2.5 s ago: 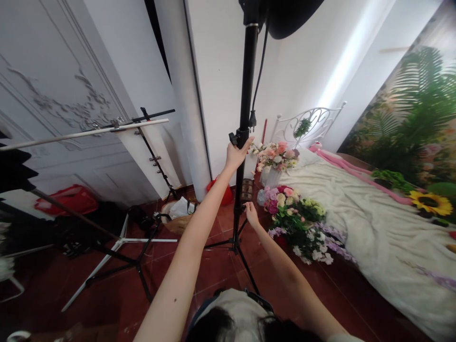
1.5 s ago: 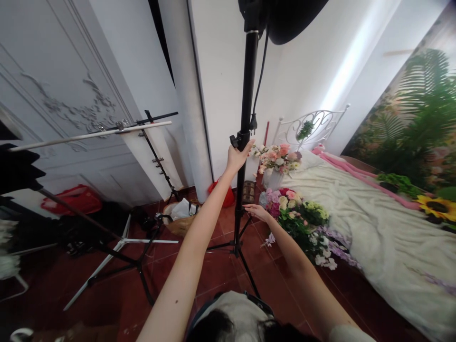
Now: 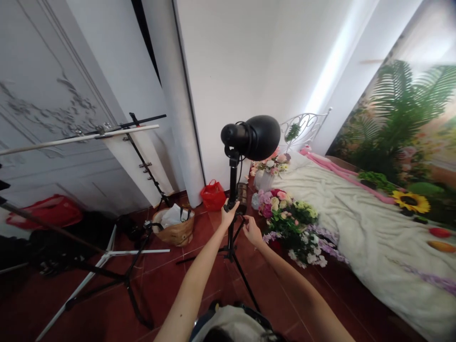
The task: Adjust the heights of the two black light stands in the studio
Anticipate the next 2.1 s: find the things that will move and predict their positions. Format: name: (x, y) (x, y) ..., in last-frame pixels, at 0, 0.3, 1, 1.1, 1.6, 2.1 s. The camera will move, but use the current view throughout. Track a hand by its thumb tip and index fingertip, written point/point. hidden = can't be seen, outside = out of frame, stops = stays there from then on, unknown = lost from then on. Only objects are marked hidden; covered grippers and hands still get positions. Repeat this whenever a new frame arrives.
right hand: (246, 226)/(244, 216) (247, 218)/(246, 212) (242, 214)/(240, 215) (242, 213)/(240, 216) (240, 210)/(241, 218) (241, 209)/(241, 217)

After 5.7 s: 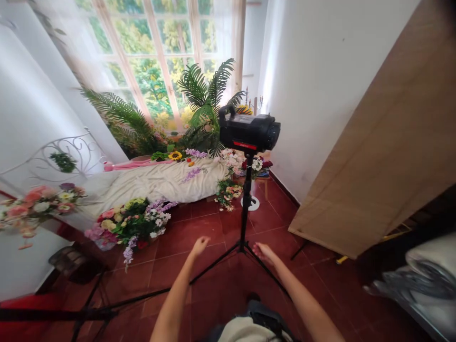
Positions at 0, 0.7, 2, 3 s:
black light stand with boxy LED light: (247, 185) (253, 178) (251, 181) (249, 181)
left hand: (207, 217)/(209, 228) (261, 169)/(256, 168) (261, 171)/(254, 169) unknown
right hand: (256, 244)/(255, 248) (261, 196)/(265, 204) (258, 204)/(265, 203) (260, 197)/(260, 194)

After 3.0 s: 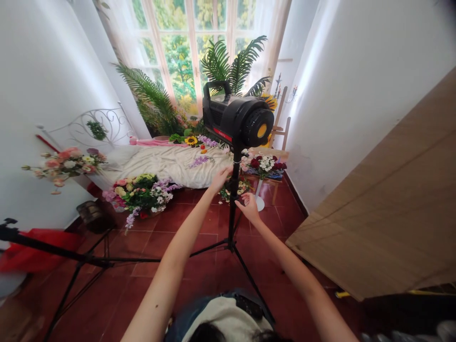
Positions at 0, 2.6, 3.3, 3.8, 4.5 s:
black light stand with boxy LED light: (234, 181) (239, 143) stops
right hand: (237, 201)/(241, 197) (239, 201)/(239, 207) (239, 200)/(238, 207) (237, 202)/(238, 207) (239, 201)/(240, 204)

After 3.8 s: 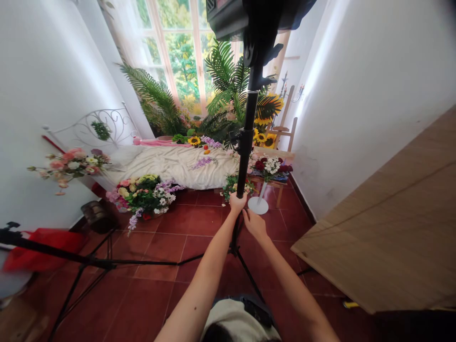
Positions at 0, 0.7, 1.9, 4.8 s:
right hand: (244, 211)/(245, 217) (246, 210)/(247, 213) (246, 213)/(245, 213) (25, 249)/(31, 251)

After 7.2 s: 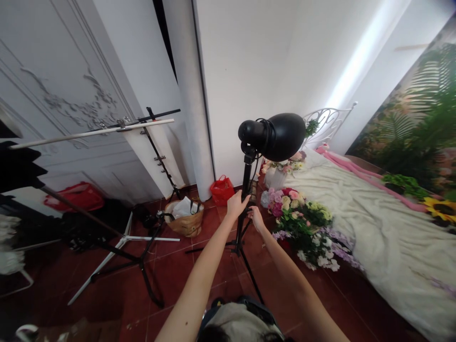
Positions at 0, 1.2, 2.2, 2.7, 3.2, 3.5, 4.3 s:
left hand: (250, 197)/(245, 194) (250, 197)/(245, 194) (250, 197)/(245, 195) (250, 197)/(245, 195) (250, 197)/(245, 195) (251, 197)/(245, 194) (235, 210)/(237, 205)
right hand: (250, 208)/(247, 209) (252, 211)/(252, 207) (252, 209)/(252, 209) (251, 212)/(251, 210) (254, 202)/(251, 202) (248, 210)/(249, 203) (234, 204)/(237, 204)

